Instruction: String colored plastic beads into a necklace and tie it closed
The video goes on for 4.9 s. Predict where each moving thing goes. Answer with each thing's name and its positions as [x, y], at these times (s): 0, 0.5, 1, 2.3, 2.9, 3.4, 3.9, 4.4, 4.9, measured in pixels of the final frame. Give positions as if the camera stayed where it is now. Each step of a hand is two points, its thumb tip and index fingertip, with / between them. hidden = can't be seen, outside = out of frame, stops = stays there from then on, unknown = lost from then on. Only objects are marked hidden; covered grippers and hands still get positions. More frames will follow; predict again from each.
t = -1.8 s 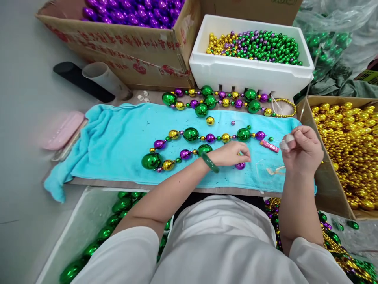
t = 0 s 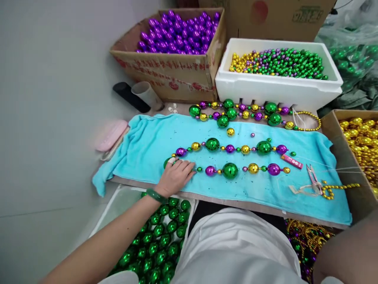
multicolored bead necklace: [221, 158] [222, 141] [225, 145] [205, 142] [215, 139] [213, 139] [213, 138] [216, 140] [223, 139]
large green bead: [223, 122] [223, 122] [222, 115] [242, 124] [284, 146] [279, 152] [274, 151] [277, 150] [271, 175]
small lilac bead: [252, 135] [252, 135] [252, 135] [252, 135] [253, 132] [258, 118] [263, 118] [275, 139] [276, 164]
long threading needle: hidden hidden [272, 154] [252, 152] [278, 122] [268, 131] [265, 131] [274, 130] [288, 129]
left hand: [193, 171]/[197, 165] [197, 135]/[203, 127] [229, 115]/[225, 112] [247, 127]/[237, 118] [255, 132]/[257, 130] [261, 116]/[262, 117] [265, 115]/[265, 115] [281, 134]/[276, 132] [291, 128]/[288, 131]

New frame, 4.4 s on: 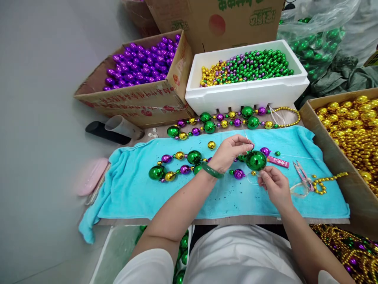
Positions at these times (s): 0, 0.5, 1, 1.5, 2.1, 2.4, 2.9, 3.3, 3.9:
multicolored bead necklace: [193, 163] [193, 165] [191, 165] [205, 165] [187, 165] [186, 165] [187, 165] [194, 166] [198, 164]
large green bead: [256, 160] [255, 187] stops
small lilac bead: [251, 149] [256, 177] hidden hidden hidden hidden hidden hidden hidden
medium gold bead: [211, 145] [211, 145] [214, 141] [217, 136] [222, 137] [222, 138] [222, 138] [228, 138] [249, 139]
long threading needle: [248, 140] [254, 141] [250, 149] [247, 162] [243, 165] [243, 165] [243, 165] [245, 159] [257, 158]
left hand: [253, 146]/[249, 143] [257, 140]/[256, 143] [236, 134]/[237, 136] [218, 129]/[220, 133] [221, 127]/[219, 131] [222, 127]/[220, 132] [222, 127]/[220, 131] [235, 134]/[218, 126] [261, 139]/[244, 121]
right hand: [261, 172]/[260, 175] [264, 165]/[261, 159] [259, 166]/[259, 167] [258, 176]/[255, 176] [255, 179]/[253, 180] [255, 179]/[253, 181] [255, 178]/[254, 180] [255, 176]/[253, 177] [266, 171]/[262, 171]

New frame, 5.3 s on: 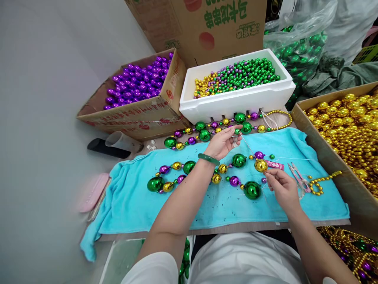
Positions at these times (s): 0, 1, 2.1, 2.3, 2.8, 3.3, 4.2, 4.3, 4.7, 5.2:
multicolored bead necklace: [189, 173] [189, 205] hidden hidden [166, 202] [188, 175] [169, 204] [176, 179] [196, 193] [196, 193]
large green bead: [252, 190] [252, 190] [221, 205] [204, 210] [203, 237] [175, 203] stops
small lilac bead: hidden hidden hidden hidden [217, 227] [185, 196] stops
medium gold bead: [260, 166] [261, 182] [224, 194] [211, 201] [227, 218] [192, 197] stops
small green bead: [238, 133] [262, 146] [234, 188] [222, 196] [236, 211] [201, 198] stops
long threading needle: [249, 148] [263, 160] [289, 201] [290, 195] hidden hidden outside [339, 140] [245, 163] [245, 180]
pink thread snips: [299, 177] [299, 177] [299, 177] [299, 177] [299, 177] [299, 177] [299, 177] [299, 177] [299, 174] [299, 170]
left hand: [235, 129]/[242, 127] [264, 150]/[264, 154] [246, 185]/[243, 191] [228, 196]/[230, 194] [192, 254]/[210, 232] [161, 206]/[157, 196] [199, 191]/[200, 193] [196, 190]/[196, 193] [237, 196]/[240, 195] [273, 203]/[271, 205]
right hand: [266, 175]/[265, 176] [270, 166]/[268, 159] [333, 121]/[330, 135] [327, 125]/[329, 139] unknown

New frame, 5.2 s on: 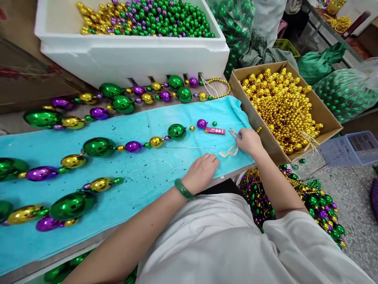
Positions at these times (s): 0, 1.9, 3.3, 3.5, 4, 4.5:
pink thread snips: [235, 135] hidden [234, 139] [223, 142] [261, 168] [231, 129]
short strand of small gold beads: [259, 130] hidden [229, 154] [225, 157] [231, 151] [229, 152]
cream cord scrap with tag: [228, 152] hidden [238, 164] [230, 167] hidden hidden

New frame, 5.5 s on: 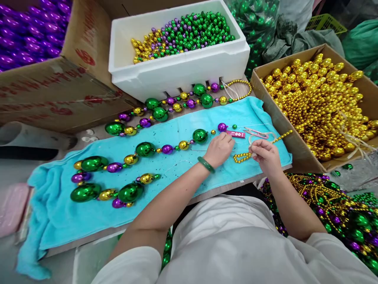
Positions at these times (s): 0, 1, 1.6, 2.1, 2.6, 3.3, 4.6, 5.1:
short strand of small gold beads: [248, 155] [258, 149] [258, 148] [268, 145] [251, 152] [261, 143] [260, 143] [258, 145]
left hand: [232, 144]/[233, 145] [224, 148]/[224, 148] [225, 150]/[227, 154] [221, 151]/[223, 153] [224, 141]/[223, 142] [232, 145]/[233, 147] [228, 145]/[229, 149] [224, 140]/[226, 142]
right hand: [250, 147]/[251, 148] [221, 155]/[224, 157] [224, 149]/[225, 150] [224, 140]/[225, 144] [241, 129]/[241, 132] [233, 142]/[231, 141] [229, 140]/[230, 142] [228, 140]/[230, 143]

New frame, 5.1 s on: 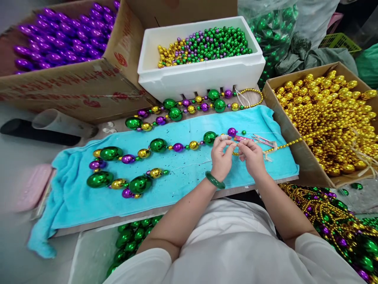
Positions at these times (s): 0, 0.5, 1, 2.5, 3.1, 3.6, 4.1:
left hand: [234, 144]/[236, 146] [233, 143]/[235, 145] [242, 150]/[241, 153] [240, 149]/[237, 150] stops

